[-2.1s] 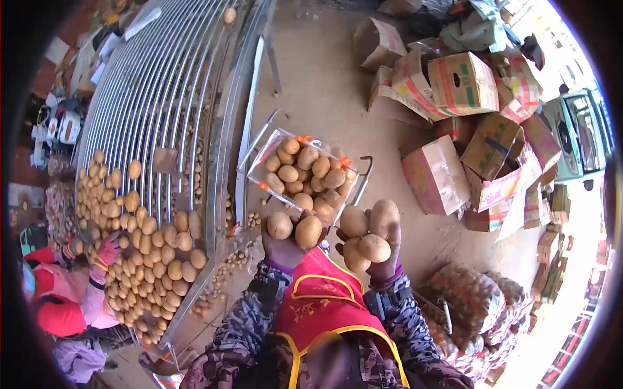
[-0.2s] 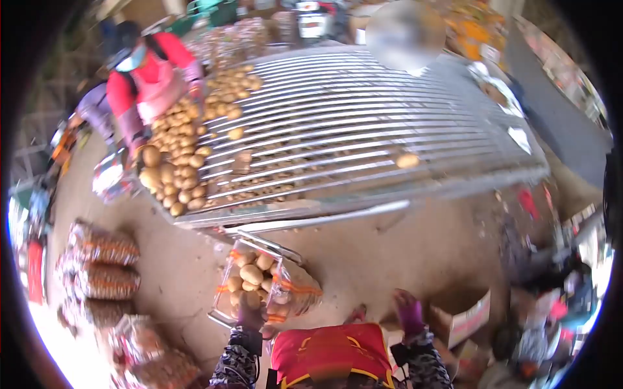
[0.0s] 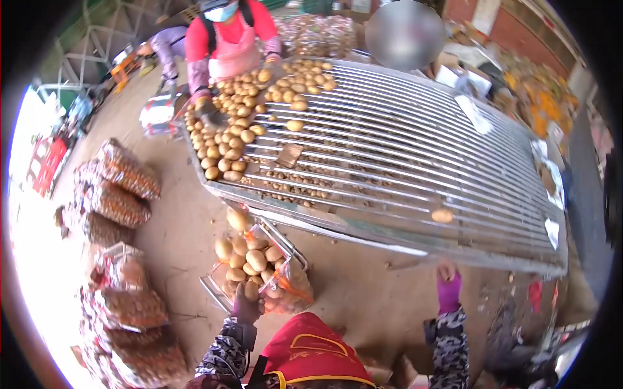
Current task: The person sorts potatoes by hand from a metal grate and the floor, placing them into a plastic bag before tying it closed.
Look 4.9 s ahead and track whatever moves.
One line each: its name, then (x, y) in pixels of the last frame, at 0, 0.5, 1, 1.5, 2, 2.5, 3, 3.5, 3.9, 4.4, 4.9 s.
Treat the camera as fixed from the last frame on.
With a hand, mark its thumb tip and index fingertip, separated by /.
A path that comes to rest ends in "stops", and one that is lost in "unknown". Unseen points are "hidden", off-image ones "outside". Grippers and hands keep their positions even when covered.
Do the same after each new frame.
pair of potatoes: (249, 291) (270, 289) (274, 163) hidden hidden hidden hidden hidden hidden hidden hidden
oval yellow potato: (442, 216) (439, 216) (312, 109) hidden hidden hidden hidden hidden hidden hidden hidden
small tan potato: hidden hidden hidden hidden (371, 258) (371, 258) (371, 258) (353, 276) (339, 290) (343, 303) (328, 306)
large brown potato: hidden hidden hidden hidden hidden hidden (364, 233) (364, 233) (358, 258) (352, 287) (323, 293)
oblong golden potato: hidden hidden hidden hidden hidden hidden (337, 224) (337, 224) (337, 224) (337, 224) (331, 269)
left hand: (238, 281)/(258, 288) (254, 285)/(276, 281) (269, 175)/(284, 174) (306, 292)/(311, 289) (326, 335)/(331, 332) (331, 308)/(328, 306) (328, 280)/(323, 275) (328, 287)/(327, 286) (323, 282)/(329, 281) (326, 286)/(331, 283) (309, 296)/(315, 286)
right hand: (434, 270)/(442, 260) (439, 225)/(439, 203) (335, 107)/(331, 113) (323, 257)/(316, 253) (330, 321)/(323, 318) (342, 289)/(343, 283) (360, 269)/(361, 265) (386, 257)/(387, 248) (362, 236)/(362, 226) (338, 248)/(336, 243) (330, 266)/(331, 266)

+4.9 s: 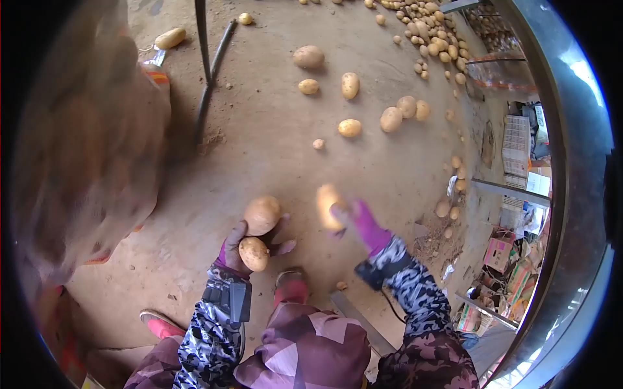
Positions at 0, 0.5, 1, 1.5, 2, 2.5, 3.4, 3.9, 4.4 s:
small tan potato: (254, 254) (247, 260) (261, 271) (237, 278) (235, 281) (238, 274) (244, 266) hidden hidden
large brown potato: (262, 215) (255, 223) (270, 226) (238, 235) (235, 240) (240, 227) (248, 197) (218, 281) (230, 262)
oblong golden potato: (330, 207) (277, 245) (289, 261) (256, 258) (254, 258) (259, 261) (237, 308) (226, 335) (241, 320)
round tan potato: (391, 120) (367, 135) (299, 226) (260, 226) (257, 227) (263, 230) (236, 284) (221, 315) (241, 298)
oval tan potato: (407, 107) (407, 107) (407, 107) (395, 105) (328, 180) (328, 180) (328, 180) (309, 177) (290, 174)
large golden potato: (422, 110) (422, 110) (422, 110) (422, 110) (413, 111) (354, 172) (229, 293) (196, 348) (212, 334)
small yellow potato: (349, 127) (349, 127) (349, 127) (349, 127) (349, 127) (349, 127) (349, 127) (349, 127) (281, 148)
left hand: (240, 220)/(269, 207) (232, 231)/(269, 211) (248, 225)/(286, 218) (209, 239)/(241, 224) (207, 240)/(242, 226) (212, 239)/(249, 224) (221, 232)/(253, 227) (208, 321)/(205, 299) (214, 300)/(215, 277)
right hand: (336, 202)/(331, 199) (362, 134)/(373, 121) (299, 225)/(298, 202) (389, 108)/(401, 94) (411, 105)/(426, 101) (374, 155)/(360, 145) (238, 287)/(245, 257) (195, 281)/(169, 272) (275, 168)/(268, 151)

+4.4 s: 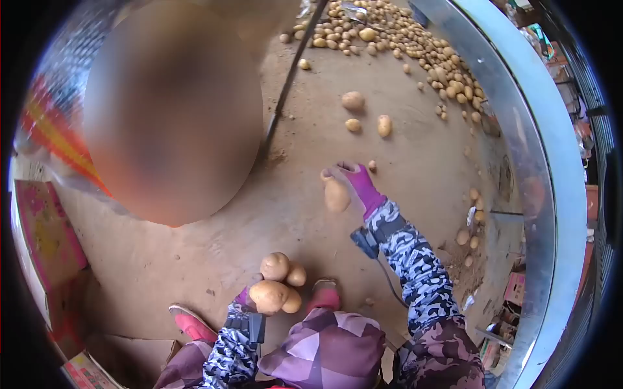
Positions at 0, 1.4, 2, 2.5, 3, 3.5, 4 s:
small tan potato: hidden (292, 317) (290, 317) (280, 325) (269, 334) (249, 378) hidden
large brown potato: (275, 265) (290, 265) (288, 262) (284, 257) (262, 276) hidden hidden
oblong golden potato: (290, 301) (314, 301) (313, 300) (309, 295) (292, 315) hidden hidden
round tan potato: (296, 276) (316, 269) (317, 268) (312, 264) (289, 285) hidden hidden
oval tan potato: (336, 194) (347, 287) (355, 261) (339, 284) (341, 288) (400, 333) (428, 212)
large golden potato: (269, 296) (301, 307) (298, 307) (286, 297) (270, 315) hidden hidden
large brown potato: (352, 101) (357, 258) (376, 235) (344, 248) (347, 256) (434, 306) (474, 156)
small yellow potato: (328, 175) (484, 304) (484, 304) (484, 304) hidden hidden hidden
left hand: (268, 278)/(273, 259) (293, 296)/(287, 290) (306, 287)/(289, 276) (268, 265)/(292, 260) (276, 315)/(255, 309) unknown
right hand: (329, 181)/(323, 170) (369, 260)/(354, 248) (394, 234)/(371, 231) (357, 253)/(331, 250) (368, 247)/(337, 252) (462, 304)/(423, 304) (505, 172)/(464, 145)

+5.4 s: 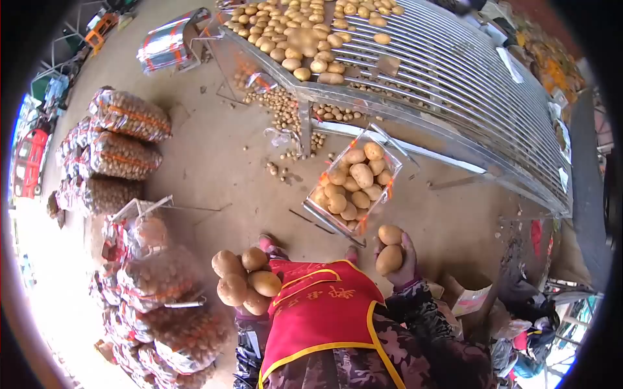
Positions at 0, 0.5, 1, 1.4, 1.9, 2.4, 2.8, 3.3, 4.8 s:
small tan potato: (256, 302) (163, 225) (143, 111) (156, 70) (196, 6) hidden hidden hidden hidden
large brown potato: (227, 265) (156, 184) (143, 86) (166, 50) outside outside hidden hidden hidden
oblong golden potato: (265, 283) (178, 210) (156, 98) (169, 63) (206, 4) outside hidden hidden hidden
round tan potato: (254, 259) (177, 185) (159, 83) (175, 52) outside hidden hidden hidden hidden
oval tan potato: (389, 260) (284, 226) (238, 90) (210, 48) (225, 29) outside hidden hidden hidden
large golden potato: (233, 289) (154, 206) (138, 100) (158, 61) outside outside hidden hidden hidden
large brown potato: (390, 234) (287, 197) (243, 71) (221, 35) (239, 20) outside hidden hidden hidden
left hand: (252, 271)/(255, 281) (164, 198)/(165, 203) (151, 87)/(148, 99) (169, 59)/(165, 61) outside outside (232, 4)/(235, 11) (224, 18)/(226, 23) (317, 199)/(309, 195)
right hand: (407, 233)/(382, 233) (306, 193)/(285, 195) (257, 61)/(245, 72) (228, 30)/(222, 38) (242, 16)/(240, 24) outside (270, 8)/(267, 12) (216, 45)/(223, 53) (369, 241)/(366, 243)

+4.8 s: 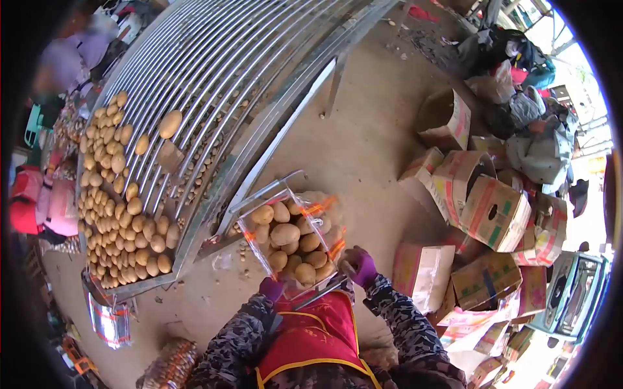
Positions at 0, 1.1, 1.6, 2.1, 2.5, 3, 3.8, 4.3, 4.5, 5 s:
clear plastic bag of potatoes with orange stripes: (292, 238) (291, 236) (290, 247) (294, 240) (299, 233) (296, 235) (292, 235) (305, 245) (305, 245) (317, 236)
left hand: (287, 280)/(281, 281) (294, 277)/(293, 281) (338, 220)/(320, 227) (329, 210)/(333, 215) (343, 205)/(343, 206) (334, 203)/(337, 205) (335, 206)/(339, 207) (345, 219)/(352, 221) (343, 227)/(351, 224) (347, 239)/(355, 258)
right hand: (344, 263)/(345, 264) (277, 189)/(280, 179) (280, 189)/(282, 177) (309, 180)/(307, 173) (322, 169)/(312, 159) (174, 135)/(149, 134) (222, 267)/(221, 273) (262, 256)/(263, 260) (265, 261)/(267, 266) (274, 243)/(276, 242)

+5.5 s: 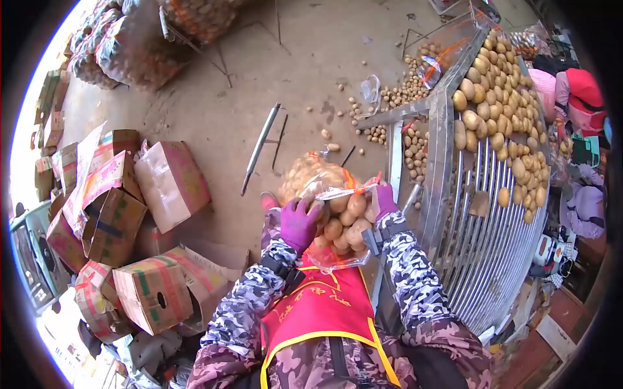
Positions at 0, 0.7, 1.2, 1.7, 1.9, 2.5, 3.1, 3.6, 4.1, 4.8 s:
clear plastic bag of potatoes with orange stripes: (329, 209) (320, 202) (324, 207) (320, 204) (294, 229) (279, 274) (279, 264) (281, 261) (281, 259) (277, 266)
left hand: (316, 220)/(322, 204) (297, 231)/(291, 230) (300, 228)/(299, 230) unknown
right hand: (370, 182)/(367, 186) (355, 164)/(353, 164) (356, 163)/(353, 166) (354, 155)/(352, 157) (329, 197)/(326, 200) (327, 279)/(328, 277) (332, 262)/(336, 253) (318, 275)/(327, 273) (325, 282)/(331, 279) (341, 273)/(349, 266)

